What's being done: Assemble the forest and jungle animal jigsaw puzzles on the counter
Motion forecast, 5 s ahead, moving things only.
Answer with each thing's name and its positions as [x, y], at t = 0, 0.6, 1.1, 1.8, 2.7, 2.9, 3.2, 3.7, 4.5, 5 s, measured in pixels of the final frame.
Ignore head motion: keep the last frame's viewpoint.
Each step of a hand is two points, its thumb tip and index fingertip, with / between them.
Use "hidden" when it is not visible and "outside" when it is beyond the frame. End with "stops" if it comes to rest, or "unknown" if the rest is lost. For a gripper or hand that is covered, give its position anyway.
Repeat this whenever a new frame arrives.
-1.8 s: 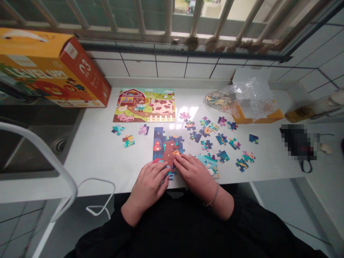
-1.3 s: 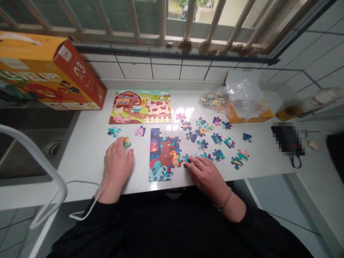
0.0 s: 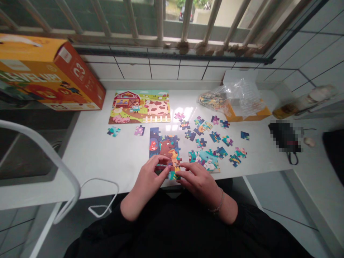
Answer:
teal puzzle section with rabbits: [206, 161] [206, 161] [206, 161] [202, 161] [191, 160] stops
left hand: [169, 167]/[168, 162] [169, 178]/[174, 172] [169, 178]/[174, 171] [174, 177]/[179, 171] [175, 177]/[179, 171] [174, 177]/[178, 171] [174, 177]/[179, 171] [174, 177]/[179, 171] [174, 177]/[179, 171] [181, 174]/[185, 166]
right hand: [180, 178]/[176, 173] [180, 176]/[175, 171] [180, 177]/[175, 172] [196, 164]/[192, 154] [186, 165]/[181, 162] [184, 165]/[181, 161] [183, 165]/[181, 163] [181, 162]/[179, 157] [183, 162]/[180, 158] [189, 160]/[183, 155]

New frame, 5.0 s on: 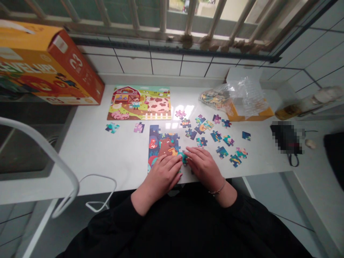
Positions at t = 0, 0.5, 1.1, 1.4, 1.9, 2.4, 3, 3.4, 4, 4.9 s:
teal puzzle section with rabbits: [190, 160] [195, 162] [195, 163] [195, 161] [196, 161] [195, 162] [195, 161] [197, 159] stops
left hand: [180, 173]/[185, 164] [187, 173]/[191, 161] [187, 173]/[191, 161] [187, 173]/[190, 161] [187, 173]/[190, 161] [187, 173]/[190, 162] [189, 174]/[191, 159] stops
right hand: [189, 159]/[183, 154] [192, 162]/[187, 156] [194, 159]/[191, 159] [191, 164]/[190, 152] [194, 165]/[189, 152] [193, 164]/[187, 153] [191, 165]/[189, 157] [194, 167]/[193, 160] [195, 175]/[191, 168] [197, 177]/[193, 166]

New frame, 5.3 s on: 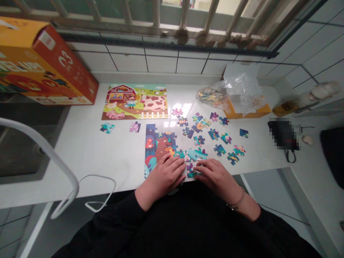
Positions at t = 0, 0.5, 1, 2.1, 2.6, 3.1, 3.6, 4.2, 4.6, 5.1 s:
left hand: [184, 175]/[187, 166] [186, 180]/[192, 168] [188, 185]/[194, 168] [188, 183]/[193, 164] [163, 165]/[165, 149] [155, 162]/[157, 154] stops
right hand: [197, 176]/[194, 169] [198, 172]/[194, 165] [201, 171]/[197, 164] [198, 161]/[192, 149] [205, 163]/[199, 152] [236, 158]/[239, 153] [231, 160]/[235, 156] [208, 134]/[206, 128] [202, 128]/[201, 124] [207, 128]/[210, 120]

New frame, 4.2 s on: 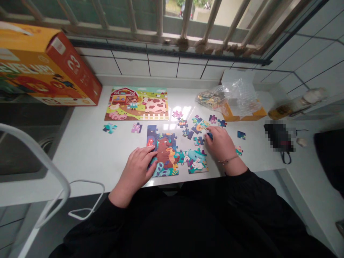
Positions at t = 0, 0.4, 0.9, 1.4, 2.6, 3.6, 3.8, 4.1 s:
yellow-green patterned jigsaw piece: [205, 125] [202, 126] [208, 127] [211, 131] [249, 153] stops
left hand: [155, 161]/[158, 154] [156, 162]/[158, 155] [156, 162]/[158, 154] [155, 162]/[158, 154] [156, 161]/[158, 154] [156, 161]/[158, 154] [157, 164]/[161, 159] [172, 175]/[178, 171]
right hand: [207, 135]/[205, 130] [201, 129]/[200, 125] [206, 130]/[209, 122] [213, 131]/[215, 132] [250, 149]/[251, 149] [197, 165]/[191, 161] [189, 172]/[182, 170] [188, 173]/[182, 169]

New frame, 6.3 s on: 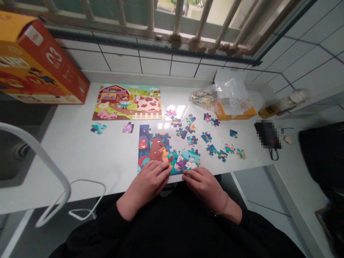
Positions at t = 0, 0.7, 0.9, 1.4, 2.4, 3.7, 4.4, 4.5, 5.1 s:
forest puzzle section with bear and owl: [153, 149] [153, 149] [153, 149] [153, 149] [152, 147] [142, 150] stops
yellow-green patterned jigsaw piece: [241, 153] [241, 152] [242, 152] [242, 155] [203, 165] [194, 166] [197, 166] stops
left hand: [167, 176]/[173, 170] [175, 174]/[181, 166] [178, 178]/[186, 165] [177, 176]/[184, 164] [180, 163]/[181, 149] [169, 164]/[170, 154] stops
right hand: [186, 180]/[181, 178] [232, 161]/[230, 154] [239, 159]/[240, 148] [238, 158]/[237, 152] [204, 169]/[200, 167] [197, 170]/[193, 170] [201, 169]/[196, 165] [206, 165]/[202, 160] [210, 161]/[208, 157]

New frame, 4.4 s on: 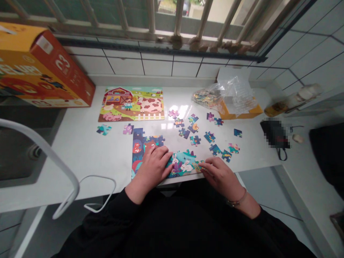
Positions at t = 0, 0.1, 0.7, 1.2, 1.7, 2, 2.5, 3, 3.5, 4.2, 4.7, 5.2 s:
dark blue and green jigsaw piece: [193, 119] [193, 119] [193, 119] [193, 119] [193, 119] [193, 119] [193, 117] [197, 153] stops
teal and navy jigsaw piece: [195, 140] [195, 140] [195, 140] [195, 140] [195, 140] [195, 140] [195, 140] [195, 140] [195, 140] [199, 138] [206, 136] [208, 133]
right hand: [204, 169]/[199, 165] [209, 165]/[205, 160] [213, 161]/[212, 157] [213, 163]/[209, 161] [212, 163]/[208, 161] [207, 138]/[206, 136] [192, 120]/[193, 114] [197, 151]/[194, 147] [196, 152]/[195, 150] [197, 148]/[193, 144] [207, 150]/[202, 142] [214, 148]/[210, 139]

